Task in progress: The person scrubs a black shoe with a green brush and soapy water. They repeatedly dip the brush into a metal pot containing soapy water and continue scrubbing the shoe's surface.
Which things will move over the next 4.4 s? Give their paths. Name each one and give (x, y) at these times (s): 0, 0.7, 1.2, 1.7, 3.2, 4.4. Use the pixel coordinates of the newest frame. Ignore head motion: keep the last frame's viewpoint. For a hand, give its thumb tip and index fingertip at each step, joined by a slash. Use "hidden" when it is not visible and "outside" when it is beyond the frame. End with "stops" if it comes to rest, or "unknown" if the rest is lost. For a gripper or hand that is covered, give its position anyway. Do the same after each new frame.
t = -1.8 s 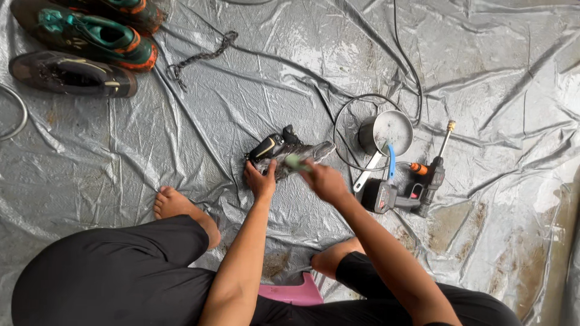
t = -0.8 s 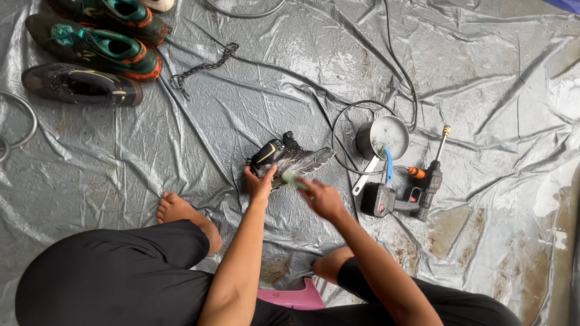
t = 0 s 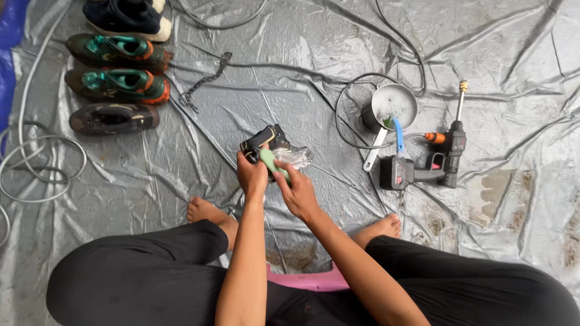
green scrub brush: (272, 162) (279, 160) (268, 164) (272, 161) (300, 161) (285, 156)
left hand: (265, 146)/(250, 150) (256, 138)/(252, 143) (253, 135)/(251, 141) (263, 136)/(254, 137) (272, 145)/(256, 152) (250, 149)/(261, 160)
right hand: (274, 173)/(273, 163) (282, 171)/(279, 162) (271, 176)/(270, 167) (274, 172)/(274, 163) (298, 169)/(300, 163) (282, 165)/(284, 158)

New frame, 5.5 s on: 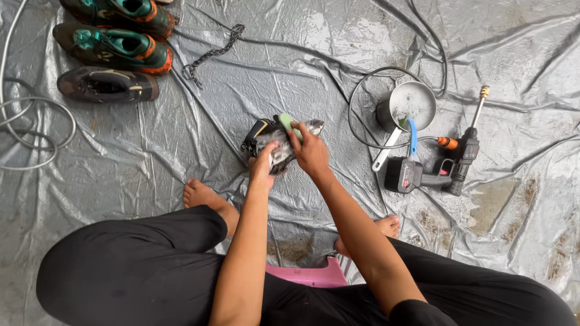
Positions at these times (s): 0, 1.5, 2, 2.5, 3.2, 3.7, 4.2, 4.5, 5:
black shoe with gold trim: (276, 142) (276, 141) (274, 140) (284, 138) (289, 134) stops
green scrub brush: (290, 126) (295, 130) (283, 126) (316, 131) (283, 152) (323, 133) (321, 131) (314, 139) (313, 136)
left hand: (278, 140)/(267, 152) (289, 135)/(268, 147) (283, 139)/(270, 147) (271, 133)/(261, 143) (270, 133)/(266, 143) (262, 134)/(266, 142) (267, 132)/(272, 139) (272, 131)/(277, 138) (277, 124)/(269, 129)
right hand: (290, 133)/(291, 128) (294, 136)/(296, 131) (282, 133)/(284, 126) (314, 139)/(318, 132) (283, 164)/(287, 152) (320, 141)/(322, 135) (318, 137)/(323, 132) (307, 148)/(311, 141) (309, 145)/(311, 138)

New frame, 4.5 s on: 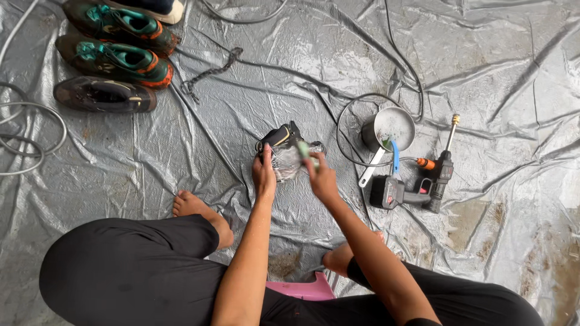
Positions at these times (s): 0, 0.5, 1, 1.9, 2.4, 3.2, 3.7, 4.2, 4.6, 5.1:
black shoe with gold trim: (286, 154) (285, 152) (287, 150) (285, 146) (284, 145) (283, 144) (283, 153) (281, 144) (273, 154) (278, 161)
green scrub brush: (306, 153) (306, 150) (307, 156) (295, 166) (291, 165) (285, 160) (306, 161) (280, 161) (285, 168) (312, 149)
left hand: (267, 145)/(270, 151) (273, 138)/(264, 143) (278, 136)/(267, 143) (275, 136)/(265, 141) (271, 136)/(262, 148) (272, 138)/(269, 149) (270, 141)/(267, 147) (274, 140)/(266, 148) (255, 151)/(251, 162) (288, 171)/(250, 179)
right hand: (300, 162)/(303, 156) (302, 159)/(304, 153) (306, 165)/(308, 158) (290, 172)/(293, 166) (289, 171)/(292, 166) (282, 169)/(285, 162) (302, 168)/(305, 164) (277, 169)/(279, 161) (286, 177)/(286, 170) (310, 159)/(313, 152)

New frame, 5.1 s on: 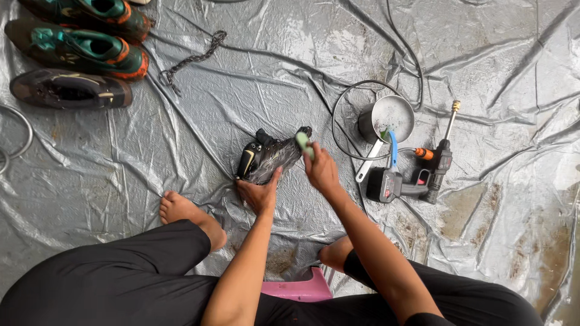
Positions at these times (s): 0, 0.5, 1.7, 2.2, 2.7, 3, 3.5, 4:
black shoe with gold trim: (269, 158) (271, 155) (269, 155) (268, 150) (268, 151) (273, 151) (283, 148) (285, 149)
green scrub brush: (305, 145) (317, 126) (302, 143) (295, 156) (307, 138) (285, 166) (388, 119) (306, 154)
left hand: (280, 169)/(241, 177) (281, 170)/(237, 172) (279, 166)/(232, 164) (279, 164)/(233, 164) (280, 164)/(235, 163) (279, 166)/(236, 164) (283, 159)/(246, 156) (272, 153)/(263, 153)
right hand: (303, 156)/(307, 147) (316, 132)/(319, 127) (303, 155)/(302, 146) (298, 165)/(298, 157) (306, 147)/(308, 139) (289, 175)/(287, 166) (383, 125)/(388, 121) (304, 165)/(304, 148)

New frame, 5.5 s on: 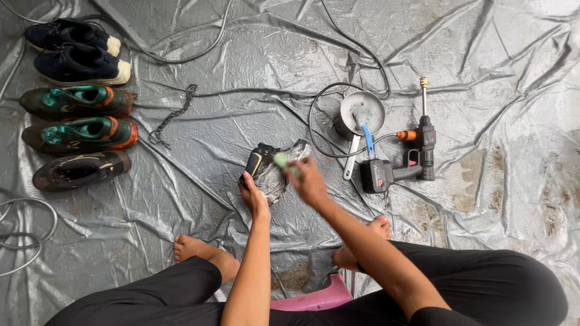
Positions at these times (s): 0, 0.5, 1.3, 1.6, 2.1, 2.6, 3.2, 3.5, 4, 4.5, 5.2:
black shoe with gold trim: (271, 171) (280, 163) (283, 159) (287, 160) (284, 179) (288, 162) (279, 174) (280, 167) (278, 171) (278, 181) (277, 179)
green scrub brush: (286, 164) (272, 175) (266, 175) (265, 178) (287, 150) (268, 175) (285, 158) (371, 118) (282, 160) (276, 162) (279, 158)
left hand: (246, 172)/(251, 176) (247, 170)/(255, 167) (250, 172)/(259, 163) (251, 171)/(264, 167) (255, 170)/(271, 170) (245, 172)/(263, 176) (243, 169)/(264, 176) (250, 160)/(257, 167) (250, 164)/(261, 165) (250, 173)/(261, 174) (250, 166)/(263, 168)
right hand: (285, 172)/(286, 165) (272, 183)/(273, 176) (265, 183)/(268, 176) (263, 185)/(267, 178) (284, 154)/(288, 151) (269, 183)/(271, 177) (292, 167)/(286, 158) (370, 127)/(372, 121) (283, 166)/(285, 160) (275, 167)/(278, 164) (278, 165)/(280, 159)

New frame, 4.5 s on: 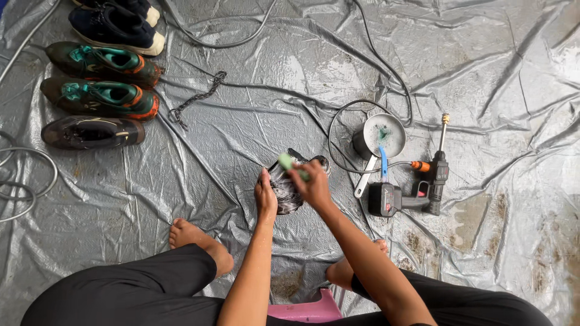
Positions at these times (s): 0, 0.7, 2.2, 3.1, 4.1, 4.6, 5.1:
black shoe with gold trim: (288, 186) (289, 183) (295, 182) (295, 186) (296, 182) (290, 180) (296, 173)
green scrub brush: (292, 167) (296, 163) (308, 155) (295, 163) (291, 167) (302, 164) (291, 178)
left hand: (263, 172)/(273, 175) (266, 166)/(276, 170) (271, 168)/(280, 167) (269, 168)/(284, 172) (265, 165)/(281, 166) (260, 170)/(274, 170) (257, 172)/(273, 174)
right hand: (290, 172)/(293, 169) (294, 170)/(296, 164) (306, 159)/(310, 157) (295, 171)/(298, 167) (291, 175)/(293, 170) (301, 172)/(306, 169) (291, 186)/(293, 181)

